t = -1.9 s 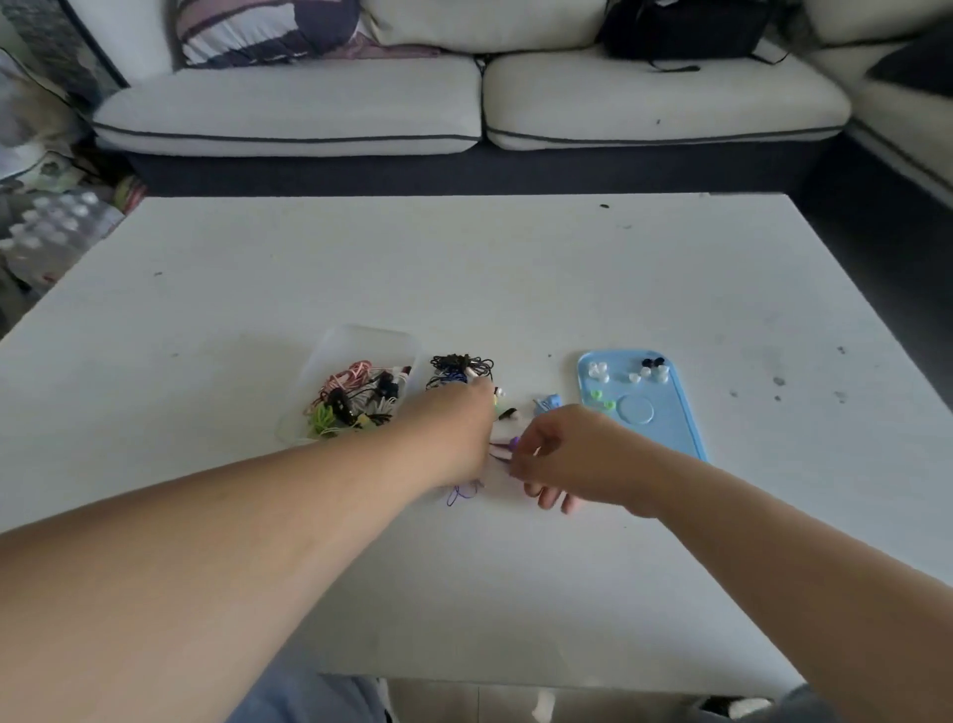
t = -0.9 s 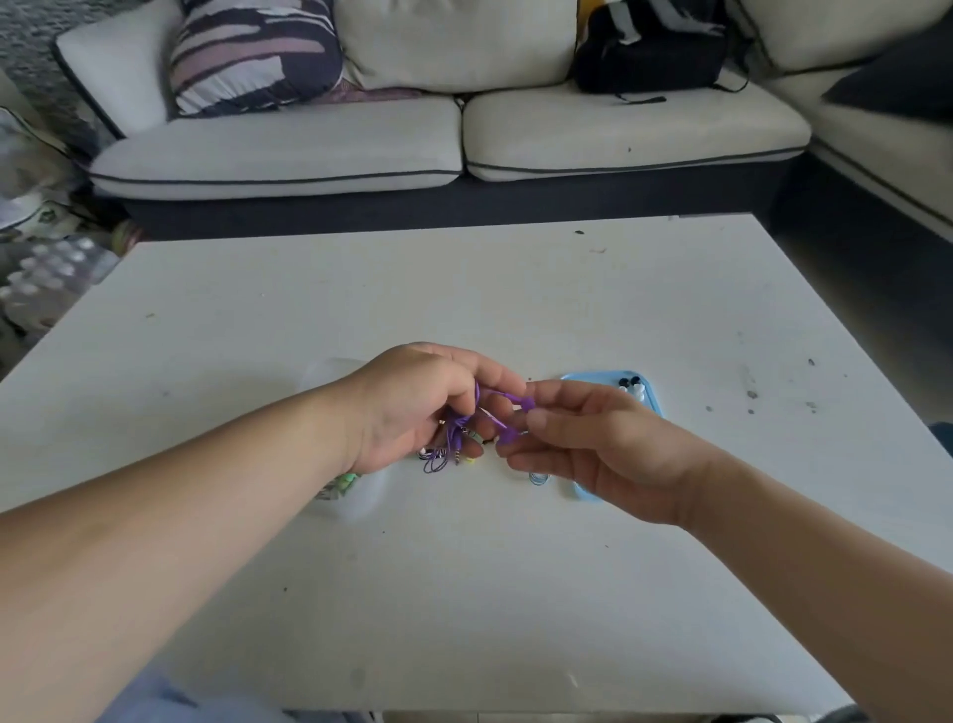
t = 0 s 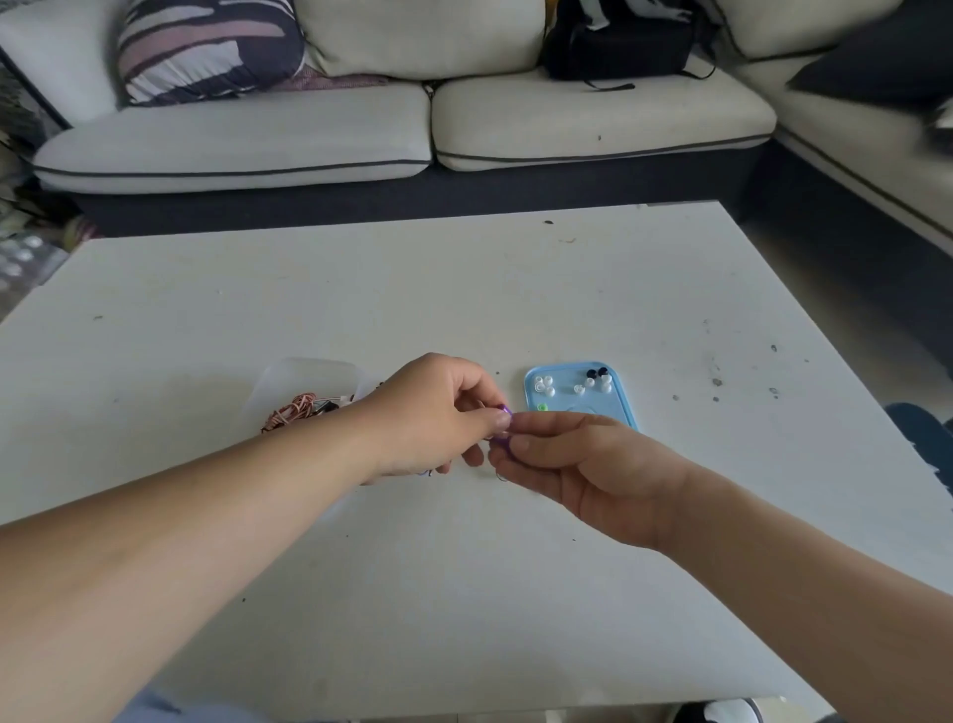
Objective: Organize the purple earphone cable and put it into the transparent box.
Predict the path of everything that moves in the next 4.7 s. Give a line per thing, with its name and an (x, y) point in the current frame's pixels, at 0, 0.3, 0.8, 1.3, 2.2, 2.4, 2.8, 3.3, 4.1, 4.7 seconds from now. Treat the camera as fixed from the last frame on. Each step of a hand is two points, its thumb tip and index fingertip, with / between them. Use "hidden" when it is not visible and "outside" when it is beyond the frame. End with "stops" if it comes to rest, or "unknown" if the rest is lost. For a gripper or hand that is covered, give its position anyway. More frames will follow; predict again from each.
purple earphones: (497, 435) (507, 437) (538, 429) (536, 425) (492, 371) (488, 377) (486, 368) (489, 367) (501, 373) (507, 387)
white ear tip: (606, 388) (606, 388) (606, 388) (585, 378) (527, 351) (519, 347) (511, 336) (506, 333) (500, 328) (510, 338)
left hand: (505, 413)/(504, 420) (527, 410)/(523, 421) (548, 394)/(544, 413) (545, 395)/(541, 411) (489, 344)/(503, 365) (483, 349)/(495, 367) (478, 340)/(494, 355) (482, 333)/(497, 346) (484, 324)/(496, 342) (492, 334)/(507, 348)
right hand: (516, 451)/(489, 434) (527, 436)/(508, 437) (561, 417)/(562, 436) (610, 384)/(609, 392) (538, 369)/(524, 366) (525, 362)/(509, 372) (514, 343)/(493, 354) (515, 345)/(496, 351) stops

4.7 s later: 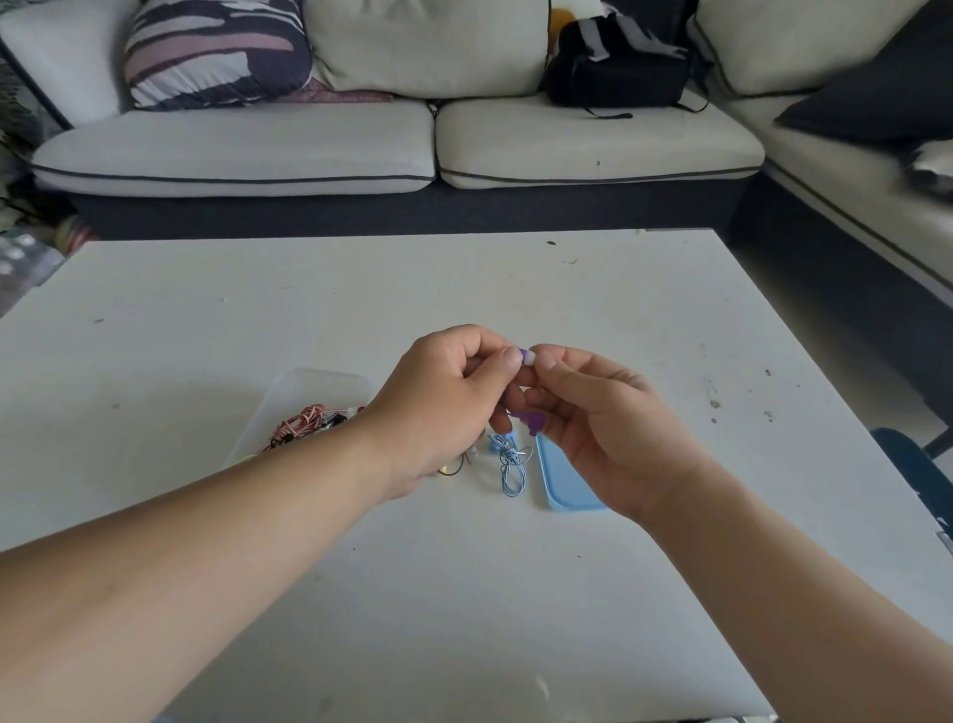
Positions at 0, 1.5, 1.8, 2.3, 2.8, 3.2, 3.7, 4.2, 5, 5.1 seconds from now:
purple earphones: (524, 405) (533, 404) (497, 467) (488, 460) (472, 460) (480, 359) (461, 359) (463, 352) stops
white ear tip: hidden hidden hidden hidden hidden (538, 354) (508, 361) (517, 356) (504, 354) (505, 355)
left hand: (511, 354)/(525, 368) (527, 380)/(532, 391) (572, 392)/(571, 400) (546, 398)/(550, 405) (531, 393)/(535, 398) (500, 360)/(508, 361) (482, 361)/(491, 358) (488, 350)/(496, 351) stops
right hand: (537, 364)/(518, 372) (556, 407)/(538, 408) (595, 395)/(584, 403) (597, 406)/(585, 407) (598, 411)/(588, 424) (543, 364)/(534, 367) (508, 374)/(493, 379) (516, 367)/(490, 374) (518, 368)/(504, 371) (516, 368)/(508, 373)

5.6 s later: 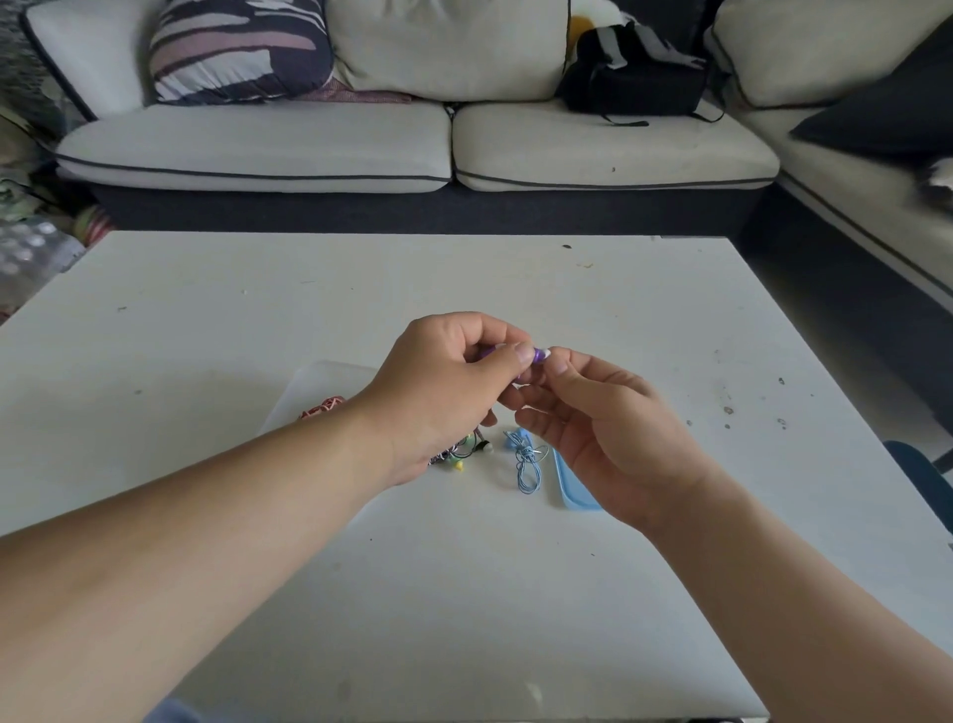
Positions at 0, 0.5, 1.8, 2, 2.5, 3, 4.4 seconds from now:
purple earphones: (509, 355) (501, 347) (496, 352) (499, 350) (503, 351) (502, 377) (426, 431)
left hand: (524, 350)/(534, 355) (524, 342)/(534, 348) (525, 343)/(535, 348) (528, 342)/(537, 347) (532, 339)/(539, 344) (526, 349)/(538, 357) (471, 371)/(478, 379)
right hand: (547, 367)/(528, 373) (545, 363)/(530, 368) (552, 366)/(539, 365) (553, 360)/(536, 369) (557, 362)/(543, 370) (555, 363)/(551, 368) (494, 384)/(483, 379)

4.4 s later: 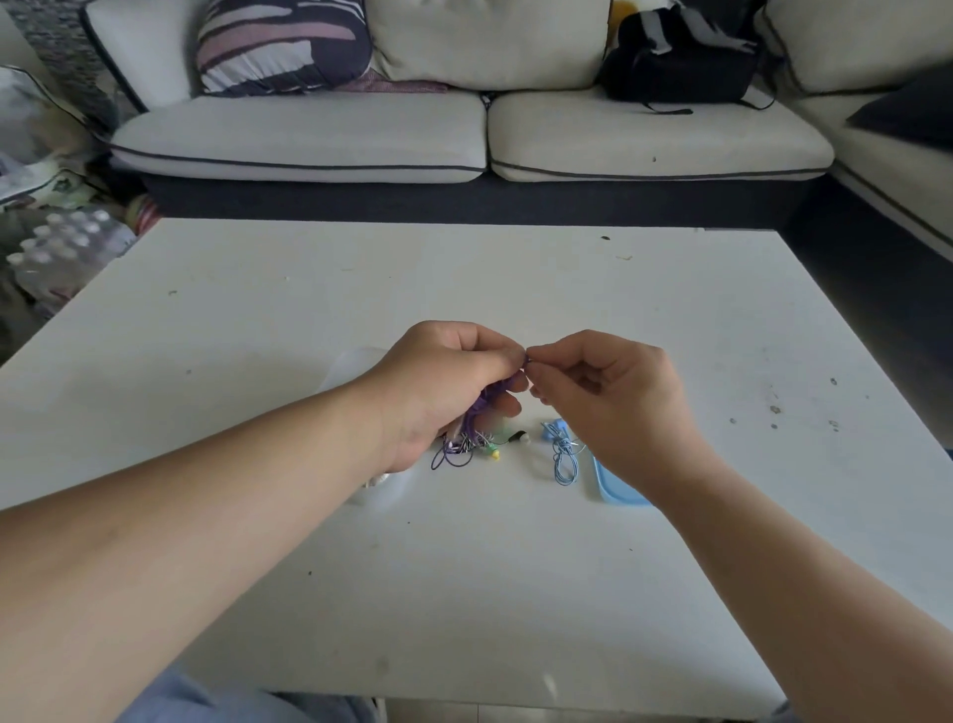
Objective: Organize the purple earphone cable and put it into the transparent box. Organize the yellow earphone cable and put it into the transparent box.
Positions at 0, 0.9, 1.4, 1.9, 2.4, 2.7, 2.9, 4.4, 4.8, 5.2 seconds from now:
purple earphones: (469, 417) (387, 385) hidden hidden hidden hidden hidden (393, 390) stops
yellow earphones with green buds: (490, 446) (490, 446) (490, 446) (488, 420) (500, 395) (522, 411) (535, 411) (564, 421) (565, 425) (548, 433)
left hand: (516, 359)/(522, 368) (394, 387)/(391, 365) (387, 378)/(394, 384) (462, 408)/(477, 411) (483, 364)/(514, 364) (513, 392)/(571, 390) (550, 393)/(582, 391) (594, 372)/(601, 371) (589, 379)/(598, 378) (578, 390)/(585, 389)
right hand: (539, 372)/(530, 367) (451, 387)/(437, 382) (526, 380)/(513, 380) (527, 454)/(530, 469) (528, 454)/(528, 455) (572, 421)/(547, 391) (582, 412)/(557, 397) (602, 403)/(589, 403) (666, 403)/(661, 412) (630, 430)/(634, 446)

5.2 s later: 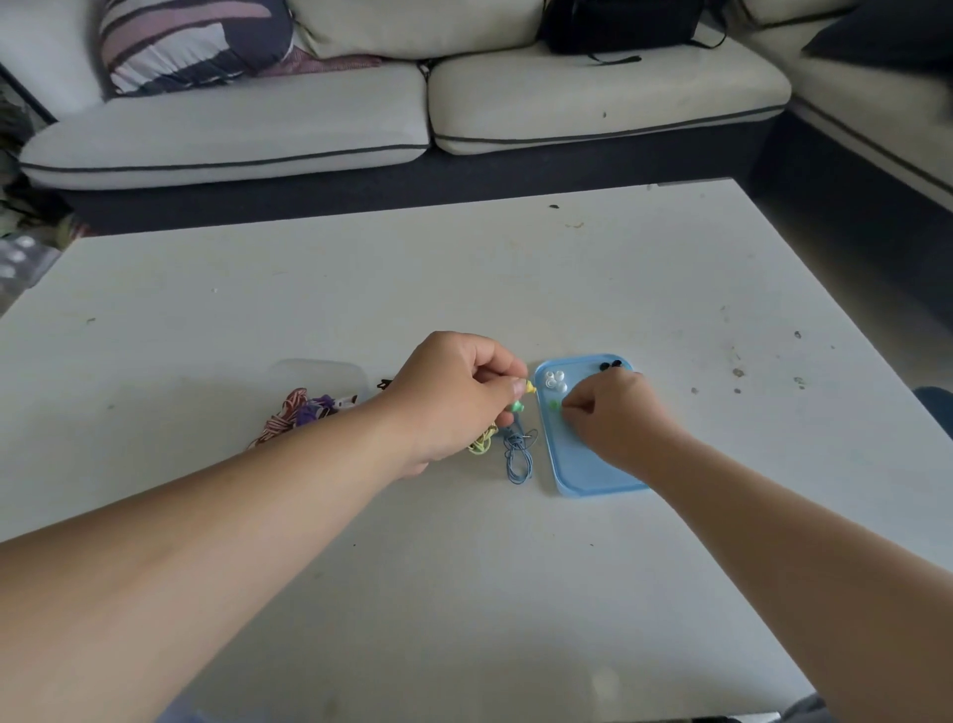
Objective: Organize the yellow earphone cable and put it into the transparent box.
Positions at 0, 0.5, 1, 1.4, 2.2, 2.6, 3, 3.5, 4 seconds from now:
yellow earphones with green buds: (482, 437) (461, 424) (472, 414) (479, 409) (508, 362) (512, 363) (508, 360) (485, 403) (480, 408)
green ear tip: (564, 411) (549, 388) (526, 354) (528, 344) (522, 341) (521, 340) (517, 335) (525, 339) (531, 343)
left hand: (514, 383)/(521, 382) (494, 366)/(504, 359) (502, 355)/(513, 350) (504, 344)/(514, 345) (502, 338)/(514, 344) (505, 338)/(518, 341) (498, 335)/(511, 337) (504, 339)/(517, 336) (511, 345)/(521, 341)
right hand: (585, 414)/(589, 432) (535, 378)/(534, 383) (537, 363)/(529, 371) (538, 357)/(527, 366) (541, 352)/(530, 356) (536, 349)/(525, 354) (535, 348)/(529, 351) (543, 343)/(535, 349) (546, 347)/(538, 350)

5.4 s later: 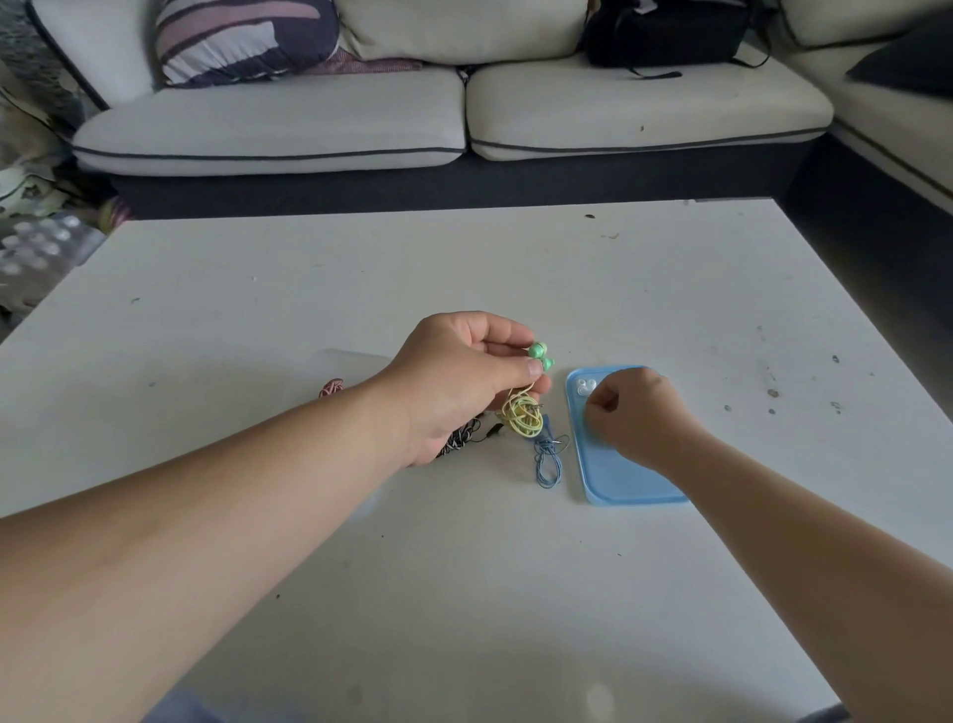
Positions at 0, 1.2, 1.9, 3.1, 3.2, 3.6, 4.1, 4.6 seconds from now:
yellow earphones with green buds: (523, 411) (524, 405) (518, 400) (512, 398) (515, 401) (486, 404) (313, 451) (340, 488)
green ear tip: (538, 350) (548, 340) (543, 336) (533, 335) (538, 339) (516, 340) (347, 381) hidden
green ear tip: hidden (564, 351) (558, 349) (550, 347) (552, 351) (527, 356) (356, 395) hidden
left hand: (533, 378)/(532, 350) (546, 367)/(543, 334) (543, 360)/(537, 332) (538, 357)/(527, 330) (540, 361)/(531, 336) (511, 366)/(508, 340) (339, 399)/(343, 380) (352, 457)/(363, 450)
right hand: (608, 408)/(610, 422) (576, 362)/(562, 362) (567, 357)/(557, 360) (569, 348)/(555, 353) (570, 350)/(556, 353) (541, 359)/(525, 369) (396, 406)/(391, 421) (422, 404)/(417, 418)

